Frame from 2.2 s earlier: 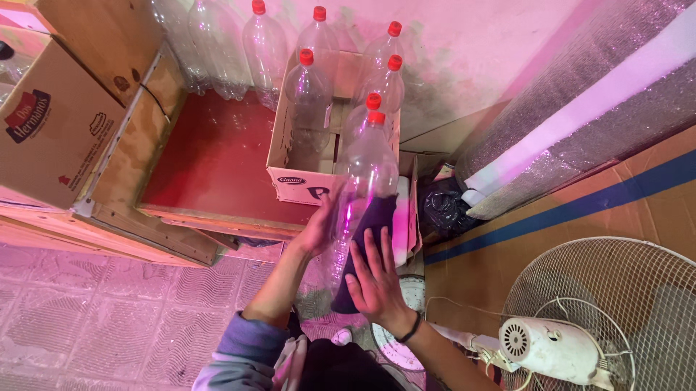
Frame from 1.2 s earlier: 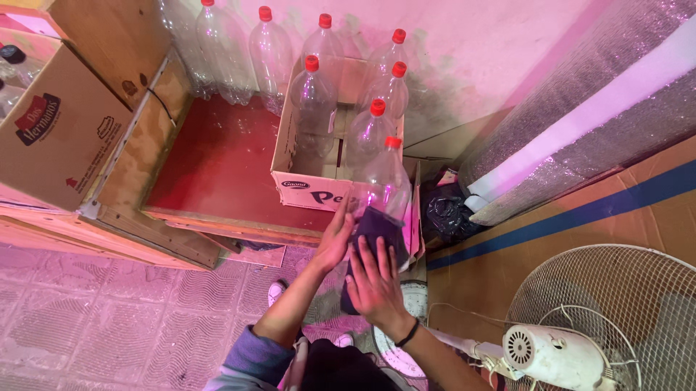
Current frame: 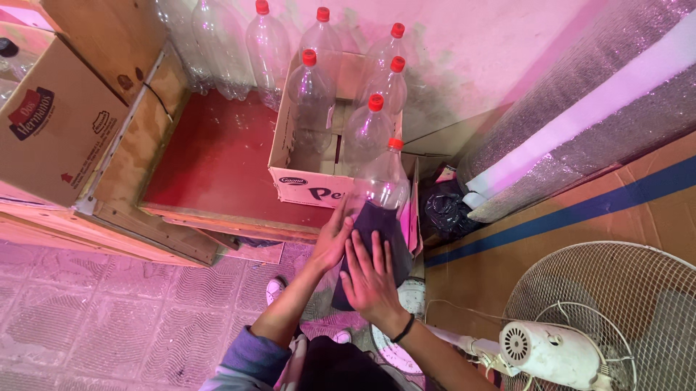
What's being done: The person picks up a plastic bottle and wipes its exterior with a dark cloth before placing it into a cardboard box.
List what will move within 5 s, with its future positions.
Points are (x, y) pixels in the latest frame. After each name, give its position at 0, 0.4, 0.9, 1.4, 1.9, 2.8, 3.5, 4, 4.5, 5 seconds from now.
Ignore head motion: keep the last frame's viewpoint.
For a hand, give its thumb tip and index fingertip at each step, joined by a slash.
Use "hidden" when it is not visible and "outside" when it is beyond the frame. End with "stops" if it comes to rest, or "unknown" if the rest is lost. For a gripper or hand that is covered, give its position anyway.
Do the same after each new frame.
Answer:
clear plastic bottle with red cap: (375, 220) (359, 214) (367, 218) (379, 211) (377, 228) (349, 186) (301, 101) (307, 140) (302, 132) (302, 132)
dark cloth: (375, 244) (368, 247) (371, 250) (380, 236) (394, 215) (357, 273) (363, 269) (338, 239) (335, 234) (345, 211)
left hand: (351, 217)/(349, 192) (324, 196)/(351, 185) (345, 207)/(344, 189) (352, 202)/(358, 183) (356, 211)/(365, 191) (333, 201)/(312, 169) (305, 133)/(266, 84) (305, 173)/(291, 130) (296, 174)/(272, 125) (261, 121)/(240, 90)
right hand: (340, 272)/(345, 241) (349, 276)/(352, 243) (339, 285)/(338, 254) (351, 266)/(355, 236) (385, 219)/(396, 185) (352, 292)/(344, 276) (368, 263)/(363, 244) (342, 235)/(337, 218) (339, 229)/(334, 213) (358, 207)/(350, 188)

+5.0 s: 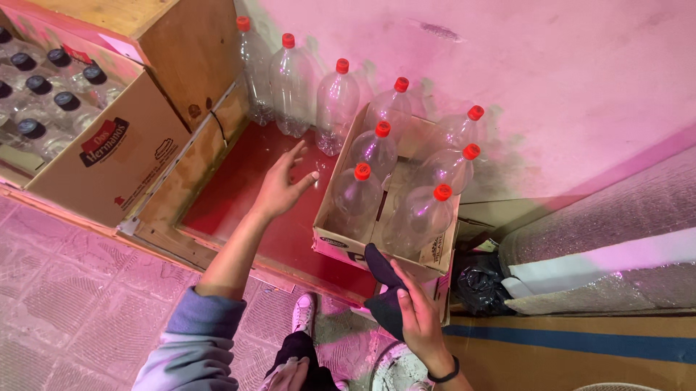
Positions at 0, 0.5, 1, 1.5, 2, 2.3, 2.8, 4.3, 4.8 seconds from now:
clear plastic bottle with red cap: (336, 109) (336, 109) (336, 106) (286, 117) (336, 305) (366, 323) (383, 316) (395, 329) (399, 278)
dark cloth: (385, 291) (378, 249) (378, 249) (374, 256) (406, 330) (379, 331) (384, 343) (430, 290) (404, 326)
left hand: (317, 175)/(303, 140) (348, 134)/(321, 84) (345, 133)/(321, 85) (295, 145)/(250, 78) (322, 269)/(311, 225) (355, 287)/(348, 246) (391, 284)/(372, 249) (393, 305)/(380, 259) (360, 263)/(395, 265)
right hand: (401, 292)/(394, 266) (396, 242)/(391, 225) (396, 243)/(392, 227) (391, 256)/(385, 233) (435, 336)/(433, 304) (354, 382)/(352, 347) (349, 385)/(356, 348) (394, 316)/(416, 282) (373, 371)/(382, 332)

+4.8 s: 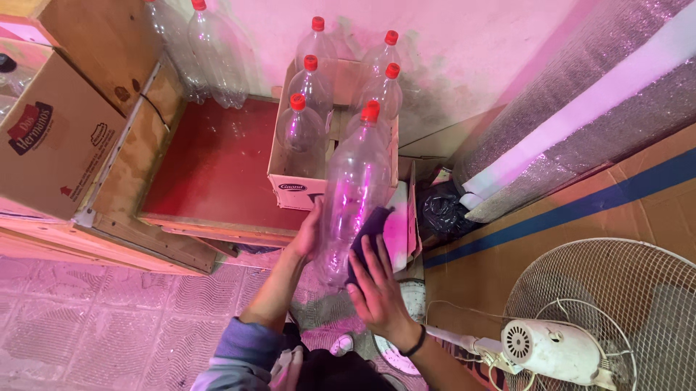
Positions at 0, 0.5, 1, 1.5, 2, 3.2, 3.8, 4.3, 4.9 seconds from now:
clear plastic bottle with red cap: (353, 198) (357, 205) (365, 205) (352, 201) (358, 209) (362, 187) (365, 200) (368, 200) (357, 196)
dark cloth: (369, 241) (377, 224) (373, 241) (370, 239) (375, 238) (378, 234) stops
left hand: (318, 198)/(353, 197) (340, 204)/(338, 186) (351, 205)/(339, 184) (321, 201)/(335, 190) (339, 209)/(334, 195) (330, 194)/(346, 178) (345, 207)/(342, 186) (355, 206)/(346, 181) (323, 193)/(343, 176)
right hand: (350, 286)/(351, 250) (345, 263)/(344, 230) (338, 277)/(339, 246) (349, 284)/(348, 249) (343, 280)/(341, 248) (355, 271)/(357, 236) (347, 269)/(348, 236) (349, 254)/(350, 223) (358, 261)/(362, 225)

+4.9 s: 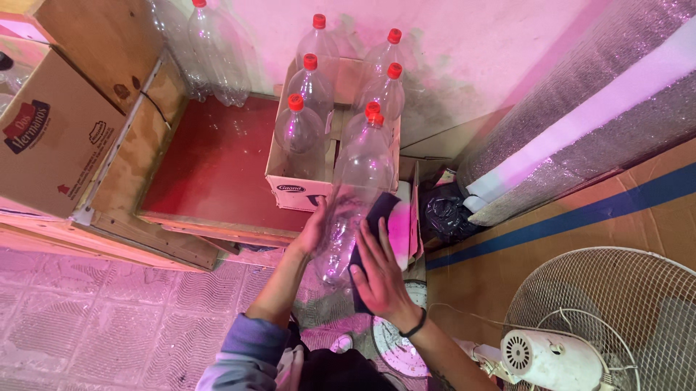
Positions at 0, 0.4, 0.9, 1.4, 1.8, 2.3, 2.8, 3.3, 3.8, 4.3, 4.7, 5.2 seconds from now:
clear plastic bottle with red cap: (355, 201) (368, 215) (364, 216) (374, 225) (362, 233) (340, 171) (352, 18) (353, 53) (350, 54) (350, 96) (352, 103) (347, 93)
dark cloth: (374, 239) (397, 205) (392, 215) (403, 234) (374, 263) (363, 219) (371, 210) (383, 188) (386, 194) (386, 197) stops
left hand: (320, 197)/(342, 179) (346, 218)/(344, 183) (354, 218)/(338, 190) (348, 221)/(360, 199) (332, 231)/(344, 200) (319, 200)/(301, 168) (334, 57)/outside (338, 79)/(335, 25) (353, 81)/outside (363, 102)/(376, 55) (356, 111)/(370, 72) (331, 99)/(335, 60)
right hand: (354, 268)/(359, 230) (375, 220)/(382, 183) (360, 238)/(363, 202) (368, 253)/(375, 217) (342, 310)/(341, 276) (332, 260)/(318, 247) (394, 212)/(377, 195) (402, 180)/(395, 169) (401, 183)/(396, 171) (399, 185)/(394, 173) (398, 182)/(393, 171) (398, 191)/(391, 174)

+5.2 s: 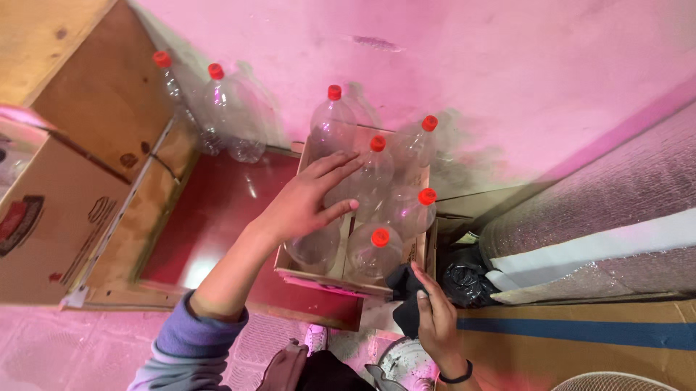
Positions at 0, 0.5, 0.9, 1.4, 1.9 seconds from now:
dark cloth: (407, 301) (350, 325) (293, 302) (255, 251) (258, 232)
clear plastic bottle with red cap: (234, 115) (234, 115) (234, 115) (234, 115) (240, 128)
left hand: (356, 205)/(363, 162) (258, 261)/(248, 230) (244, 198)/(230, 172) (266, 143)/(223, 102) (260, 149)/(219, 109)
right hand: (422, 293)/(415, 270) (370, 307)/(363, 285) (298, 297)/(297, 286) (260, 247)/(257, 237) (269, 238)/(269, 222)

